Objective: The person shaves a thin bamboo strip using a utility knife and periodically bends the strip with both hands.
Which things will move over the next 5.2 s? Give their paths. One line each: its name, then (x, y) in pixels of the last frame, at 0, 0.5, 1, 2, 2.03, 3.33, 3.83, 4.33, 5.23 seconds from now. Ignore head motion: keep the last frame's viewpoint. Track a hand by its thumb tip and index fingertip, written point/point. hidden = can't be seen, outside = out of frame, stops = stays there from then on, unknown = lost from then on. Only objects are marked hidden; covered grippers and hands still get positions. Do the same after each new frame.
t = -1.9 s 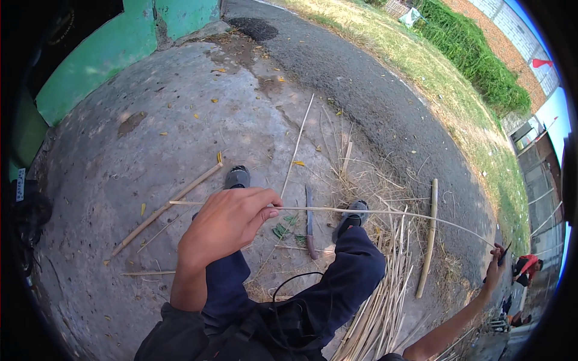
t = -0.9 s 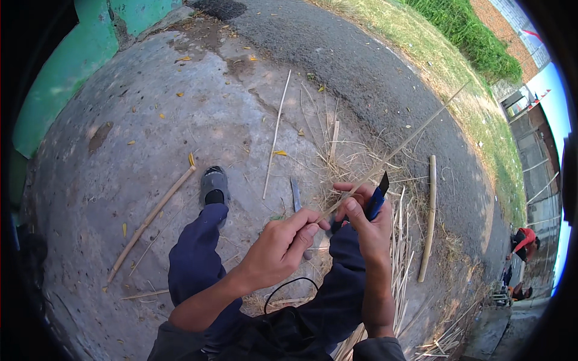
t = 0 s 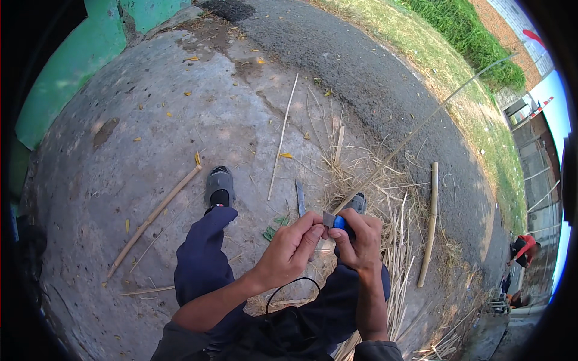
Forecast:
long thin bamboo strip: (397, 150) (386, 142) (368, 132) (365, 134) (365, 134) (382, 131) (393, 130) (367, 118) (399, 127)
blue utility knife: (339, 222) (335, 217) (341, 223) (335, 205) (337, 203) (388, 196) (381, 206) (343, 211) (368, 191)
left hand: (321, 230)/(323, 230) (319, 226)/(319, 226) (313, 223)/(315, 230) (310, 224)/(309, 228) (311, 224)/(310, 229) (317, 225)/(315, 227) (319, 226)/(318, 228) (312, 218)/(317, 225) (315, 228)/(314, 238)
right hand: (324, 230)/(335, 220) (324, 222)/(335, 218) (329, 225)/(340, 219) (326, 208)/(337, 209) (331, 204)/(341, 206) (363, 189)/(363, 187) (357, 189)/(360, 184) (335, 217)/(339, 202) (357, 193)/(366, 199)

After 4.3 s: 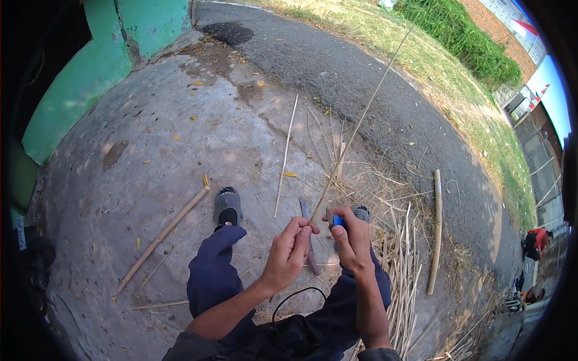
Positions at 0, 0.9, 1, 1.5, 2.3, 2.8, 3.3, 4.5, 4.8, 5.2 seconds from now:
long thin bamboo strip: (353, 135) (383, 141) (352, 121) (359, 136) (346, 123) (352, 122) (354, 121) (353, 122) (351, 121) (357, 126)
blue utility knife: (337, 221) (359, 201) (353, 210) (322, 226) (338, 212) (320, 221) (319, 220) (318, 222) (315, 219) (343, 211)
left hand: (308, 228)/(314, 235) (311, 237)/(311, 246) (307, 232)/(309, 243) (308, 232)/(307, 236) (304, 227)/(308, 238) (304, 226)/(310, 240) (304, 228)/(306, 237) (304, 230)/(305, 239) (303, 227)/(302, 236) (308, 235)/(311, 241)
right hand: (329, 227)/(333, 213) (349, 204)/(358, 209) (343, 213)/(352, 217) (313, 232)/(327, 230) (334, 214)/(340, 212) (312, 228)/(321, 223) (310, 227)/(321, 224) (309, 231)/(322, 226) (305, 226)/(319, 224) (331, 212)/(342, 215)

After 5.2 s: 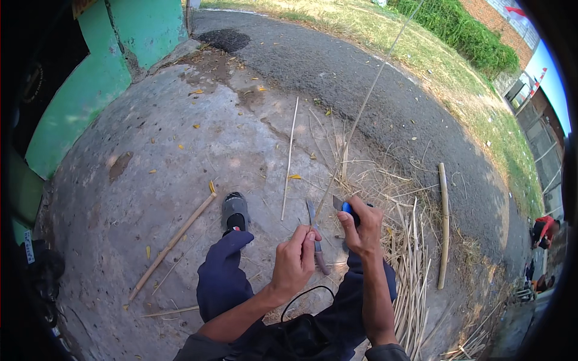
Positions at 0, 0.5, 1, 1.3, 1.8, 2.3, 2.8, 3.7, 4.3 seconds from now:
long thin bamboo strip: (355, 125) (351, 119) (350, 118) (339, 117) (342, 115) (337, 114) (349, 133) (355, 130) (353, 122)
blue utility knife: (346, 208) (323, 220) (326, 221) (324, 213) (322, 213) (345, 208) (327, 222) (331, 221) (329, 217)
right hand: (335, 210)/(346, 212) (316, 225)/(330, 225) (317, 228)/(331, 223) (313, 221)/(329, 218) (311, 219)/(326, 217) (341, 211)/(347, 209) (318, 228)/(327, 220) (323, 224)/(337, 222) (316, 226)/(332, 224)

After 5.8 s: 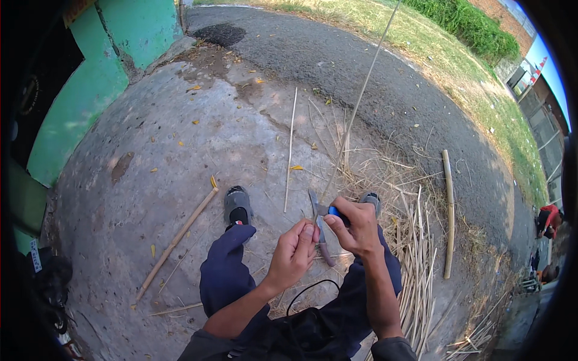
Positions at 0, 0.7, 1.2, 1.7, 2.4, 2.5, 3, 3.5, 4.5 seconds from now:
long thin bamboo strip: (354, 113) (369, 119) (329, 113) (349, 98) (351, 97) (361, 101) (354, 110) (347, 103) (384, 127)
blue utility knife: (333, 211) (398, 175) (323, 215) (321, 215) (341, 189) (348, 192) (320, 215) (323, 214) (381, 188)
left hand: (312, 227)/(317, 241) (314, 231)/(316, 243) (303, 219)/(311, 230) (305, 221)/(310, 228) (307, 226)/(309, 232) (310, 227)/(312, 234) (306, 222)/(310, 232) (308, 225)/(313, 238) (318, 228)/(319, 232)
right hand: (325, 216)/(339, 215) (393, 174)/(387, 188) (316, 227)/(322, 208) (319, 222)/(322, 210) (334, 196)/(340, 189) (339, 196)/(345, 189) (316, 221)/(321, 209) (321, 222)/(326, 209) (362, 189)/(355, 176)

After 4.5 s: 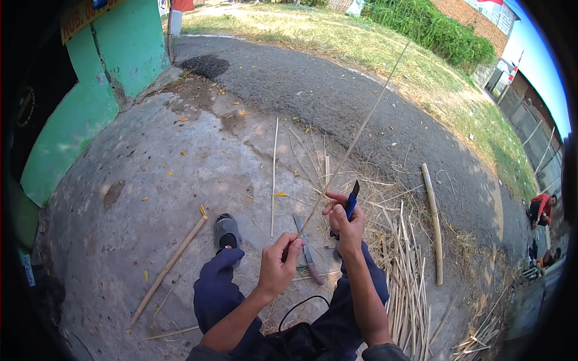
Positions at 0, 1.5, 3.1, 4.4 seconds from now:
long thin bamboo strip: (350, 149) (377, 285) (339, 194) (370, 89)
blue utility knife: (351, 202) (477, 246) (460, 280) (433, 286)
left hand: (298, 242)/(300, 246) (200, 328)/(203, 327) (157, 263)/(150, 276) (181, 269)/(201, 271)
right hand: (334, 205)/(328, 194) (473, 242)/(484, 229) (455, 271)/(452, 269) (422, 279)/(437, 258)

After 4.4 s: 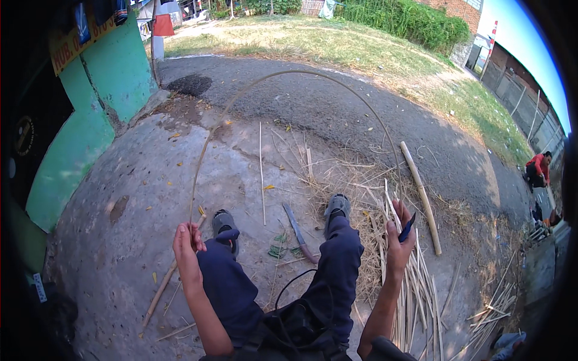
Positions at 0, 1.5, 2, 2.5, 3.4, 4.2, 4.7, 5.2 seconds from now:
long thin bamboo strip: (296, 71) (301, 70) (265, 246) (247, 299) (276, 300) (274, 297) (289, 293) (295, 299)
blue utility knife: (406, 230) (408, 231) (394, 245) (356, 247) (329, 263) (359, 248) (329, 268) (383, 220)
left hand: (180, 224)/(196, 227) (172, 224)/(198, 211) (106, 259)/(99, 251) (287, 276)/(292, 265) (304, 278)/(308, 278) (307, 280)/(311, 274) (307, 279)/(312, 277) (308, 289)/(311, 291)
right hand: (391, 223)/(403, 203) (397, 224)/(402, 211) (381, 245)/(378, 249) (333, 251)/(343, 221) (316, 269)/(329, 263) (332, 252)/(329, 245) (316, 276)/(325, 263) (374, 226)/(369, 232)

